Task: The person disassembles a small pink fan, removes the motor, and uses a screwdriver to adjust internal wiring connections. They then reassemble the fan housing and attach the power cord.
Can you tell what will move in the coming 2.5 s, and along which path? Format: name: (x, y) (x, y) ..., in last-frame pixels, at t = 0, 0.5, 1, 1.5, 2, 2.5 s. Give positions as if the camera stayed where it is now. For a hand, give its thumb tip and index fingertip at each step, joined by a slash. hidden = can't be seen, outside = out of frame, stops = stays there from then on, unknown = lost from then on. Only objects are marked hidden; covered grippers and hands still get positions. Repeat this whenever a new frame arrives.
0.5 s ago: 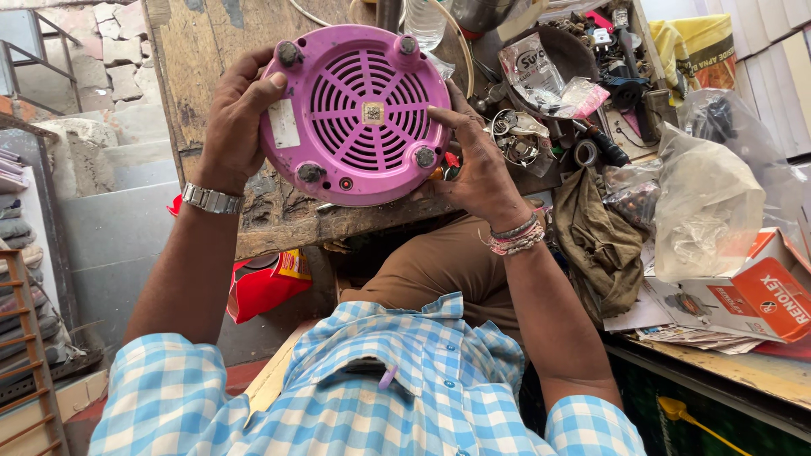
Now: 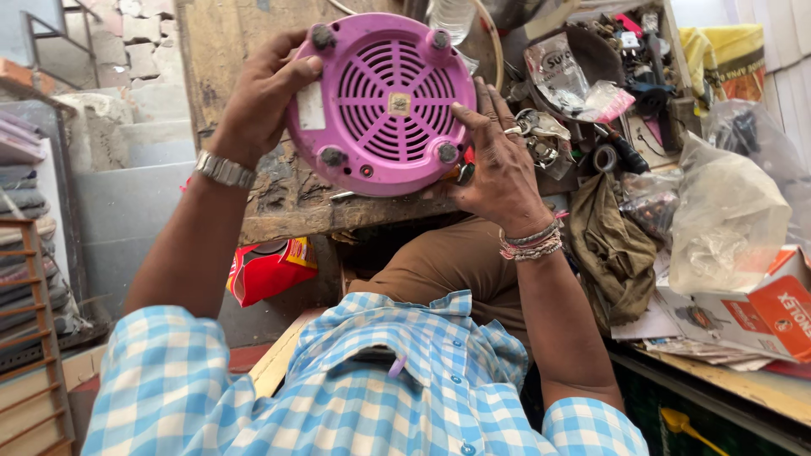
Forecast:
pink round vented appliance housing: (383, 104) (385, 101) (384, 94) (375, 86) (366, 111) (357, 114)
left hand: (316, 61)/(323, 33) (318, 59)/(307, 18) (314, 48)/outside (306, 30)/(315, 17) (307, 130)/(257, 81) (300, 137)/(249, 87)
right hand: (428, 196)/(455, 104) (423, 198)/(458, 100) (416, 189)/(457, 93) (407, 180)/(451, 102) (455, 139)/(503, 57) (640, 447)/(603, 373)

